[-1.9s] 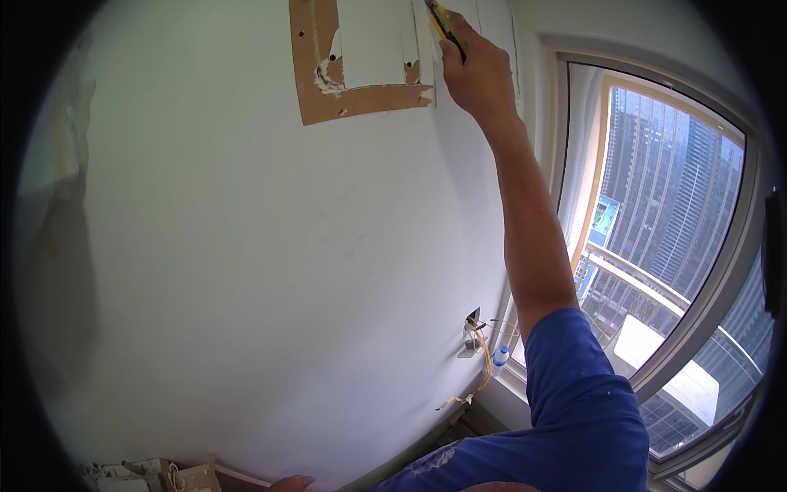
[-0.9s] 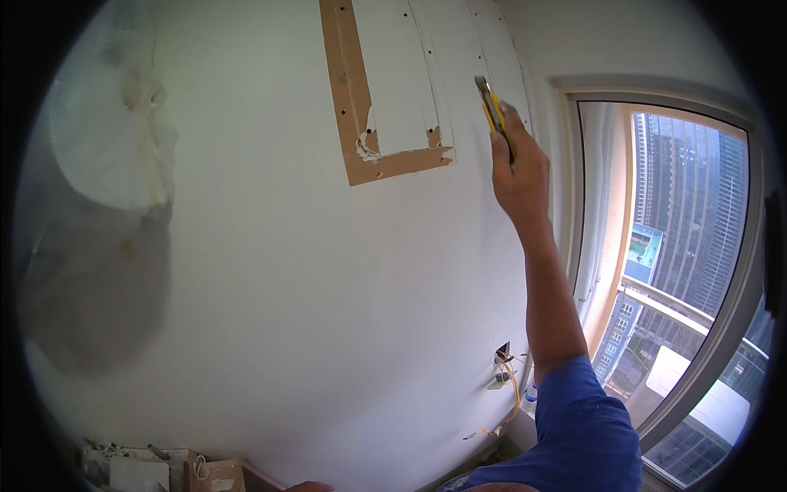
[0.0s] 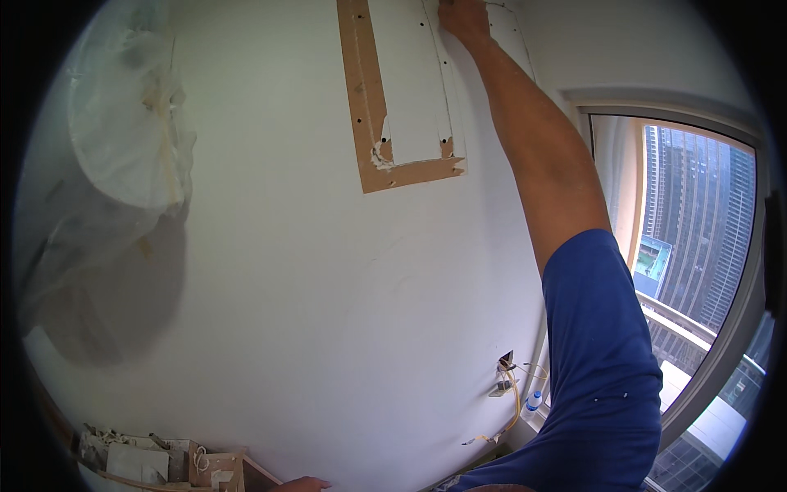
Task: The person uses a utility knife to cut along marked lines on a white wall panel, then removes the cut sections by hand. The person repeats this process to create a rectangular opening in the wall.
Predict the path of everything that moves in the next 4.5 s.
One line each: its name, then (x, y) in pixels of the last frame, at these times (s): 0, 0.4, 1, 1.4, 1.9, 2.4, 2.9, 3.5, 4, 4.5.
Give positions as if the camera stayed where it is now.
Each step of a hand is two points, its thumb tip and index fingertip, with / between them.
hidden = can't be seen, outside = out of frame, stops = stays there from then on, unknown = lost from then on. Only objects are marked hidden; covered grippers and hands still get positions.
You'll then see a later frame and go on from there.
yellow and black utility knife: hidden hidden (457, 29) (469, 91) outside hidden hidden (436, 7) (439, 39) (453, 140)
right hand: outside outside (466, 37)/(464, 32) (480, 106)/(477, 82) (464, 1)/outside outside outside (437, 7)/(433, 1) (446, 51)/(443, 36) (465, 157)/(465, 130)

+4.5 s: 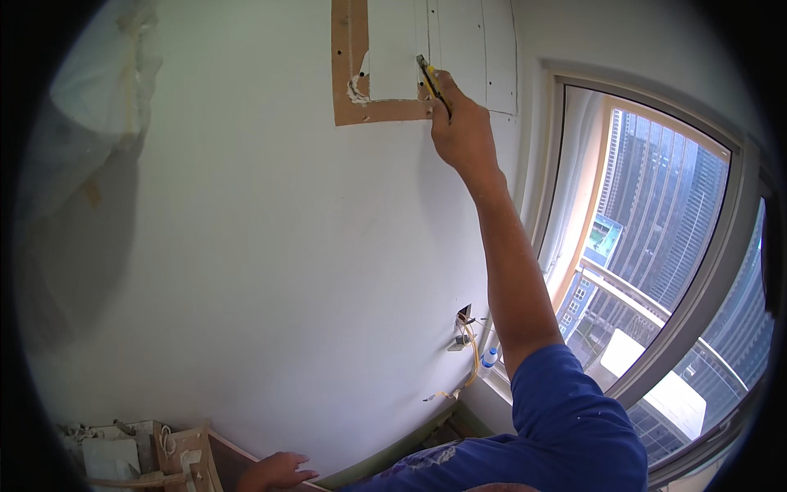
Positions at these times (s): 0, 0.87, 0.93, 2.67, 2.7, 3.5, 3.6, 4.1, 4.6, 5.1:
yellow and black utility knife: (433, 82) (196, 341) (166, 403) (186, 452) stops
strip of white drywall paper: hidden hidden hidden hidden hidden (438, 78) (436, 77) (438, 84) (459, 54) (545, 5)
left hand: (318, 474)/(305, 457) (331, 465)/(317, 452) (329, 462)/(314, 452) (313, 475)/(302, 458) (313, 476)/(301, 459) (315, 473)/(304, 457) stops
right hand: (441, 102)/(443, 76) (247, 335)/(215, 312) (212, 389)/(182, 380) (438, 95)/(439, 92) (438, 98)/(438, 96) (430, 95)/(437, 102) (434, 94)/(439, 98) (438, 95)/(439, 93) (482, 61)/(481, 55) (570, 14)/(569, 10)

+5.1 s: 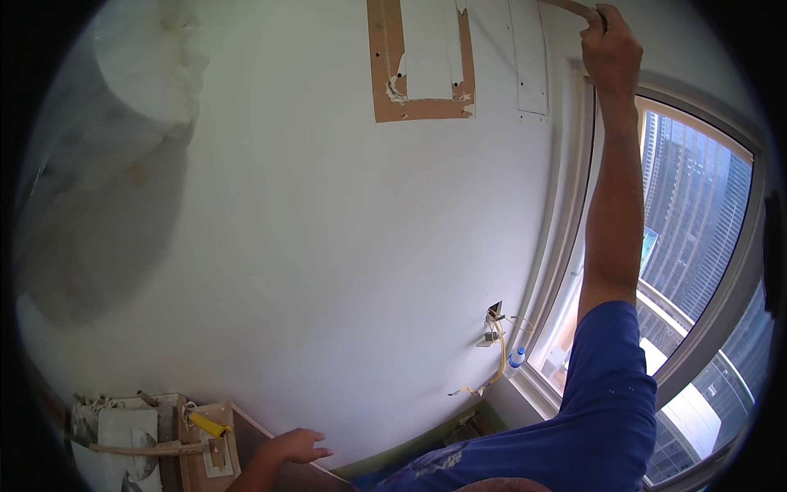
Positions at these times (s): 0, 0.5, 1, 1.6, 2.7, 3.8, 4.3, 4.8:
strip of white drywall paper: (569, 6) (444, 302) hidden hidden hidden hidden hidden hidden
strip of white drywall paper: hidden hidden (461, 3) (460, 2) outside (403, 372) hidden hidden
right hand: (591, 16)/(589, 12) (486, 17)/(486, 11) (466, 9)/(468, 14) (462, 9)/(467, 11) outside outside outside outside

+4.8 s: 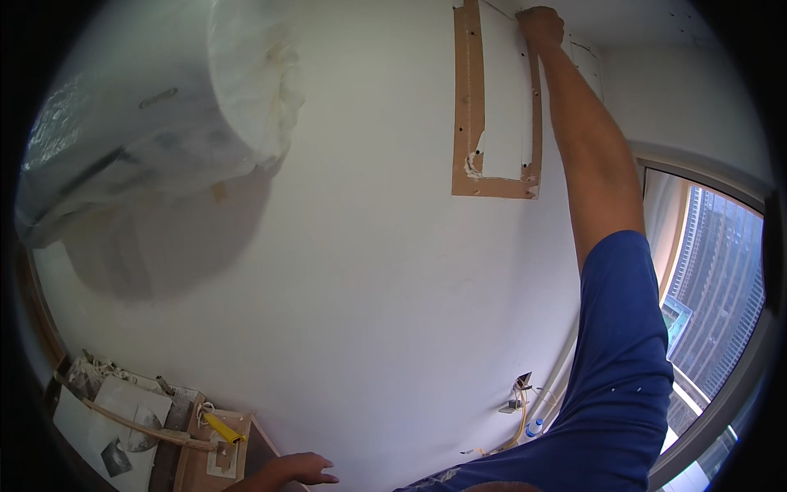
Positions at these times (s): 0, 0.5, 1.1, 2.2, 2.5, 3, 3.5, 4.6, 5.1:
yellow and black utility knife: (223, 428) (223, 428) (223, 428) (223, 428) (223, 428) (223, 428) (223, 428) (499, 97) hidden
left hand: (340, 482)/(332, 465) (339, 482)/(331, 466) (341, 481)/(333, 466) (341, 481)/(333, 465) (341, 482)/(333, 466) (340, 483)/(332, 466) (351, 473)/(334, 467) (330, 440)/(329, 423) (327, 438)/(323, 407)
right hand: (530, 13)/(536, 17) (533, 9)/(531, 12) (526, 5)/(530, 2) (546, 14)/(549, 19) (533, 7)/(541, 11) (546, 9)/(559, 19) (356, 388)/(322, 363) (533, 143)/(511, 104) (572, 15)/outside

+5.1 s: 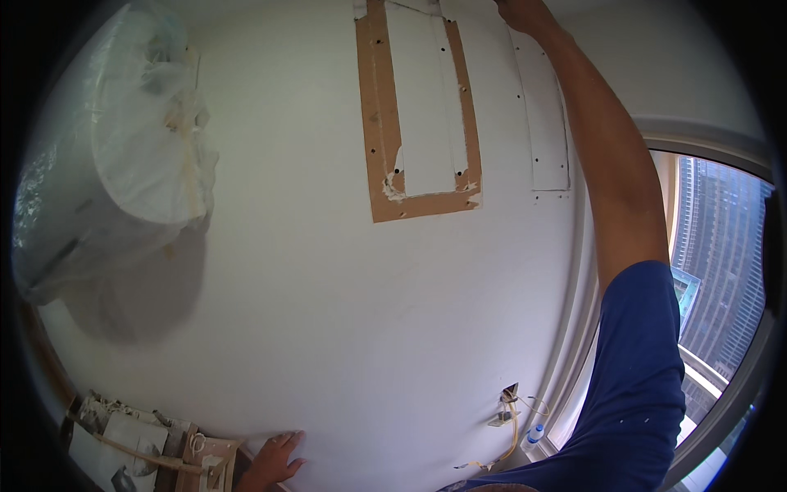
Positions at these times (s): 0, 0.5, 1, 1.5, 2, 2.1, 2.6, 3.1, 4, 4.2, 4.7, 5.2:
yellow and black utility knife: hidden hidden hidden hidden hidden hidden (507, 0) outside (485, 9) (488, 22) (486, 33) (510, 65)
left hand: (307, 462)/(300, 433) (307, 462)/(300, 435) (307, 470)/(298, 439) (308, 466)/(299, 436) (306, 473)/(296, 441) (307, 473)/(297, 440) (305, 475)/(294, 441) (312, 476)/(298, 441) (311, 471)/(301, 442) (307, 467)/(301, 443) (301, 366)/(301, 349) (414, 38)/(421, 25)
right hand: outside outside outside outside outside outside outside (521, 3)/outside (499, 18)/(487, 13) (499, 23)/(495, 20) (489, 37)/(476, 21) (518, 86)/(522, 71)

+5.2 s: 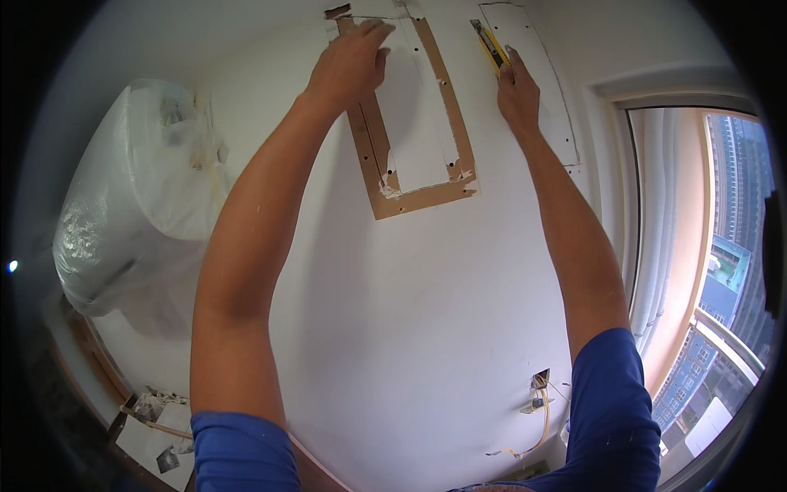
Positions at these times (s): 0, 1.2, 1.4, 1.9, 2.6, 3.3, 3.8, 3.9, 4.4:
yellow and black utility knife: (492, 47) (495, 65) (501, 61) (449, 26) (407, 1) outside (494, 38) (501, 65) (499, 72)
left hand: (385, 47)/(389, 33) (388, 3)/(388, 1) (392, 20)/(389, 15) (342, 100)/(334, 81) (337, 112)/(324, 86) (338, 112)/(325, 84) (331, 109)/(318, 86) (326, 105)/(315, 85) (393, 15)/(388, 15)
right hand: (507, 65)/(510, 50) (502, 89)/(510, 70) (508, 86)/(516, 65) (462, 57)/(463, 31) (422, 23)/(421, 2) (431, 7)/outside (505, 51)/(510, 35) (511, 80)/(514, 69) (507, 100)/(513, 77)

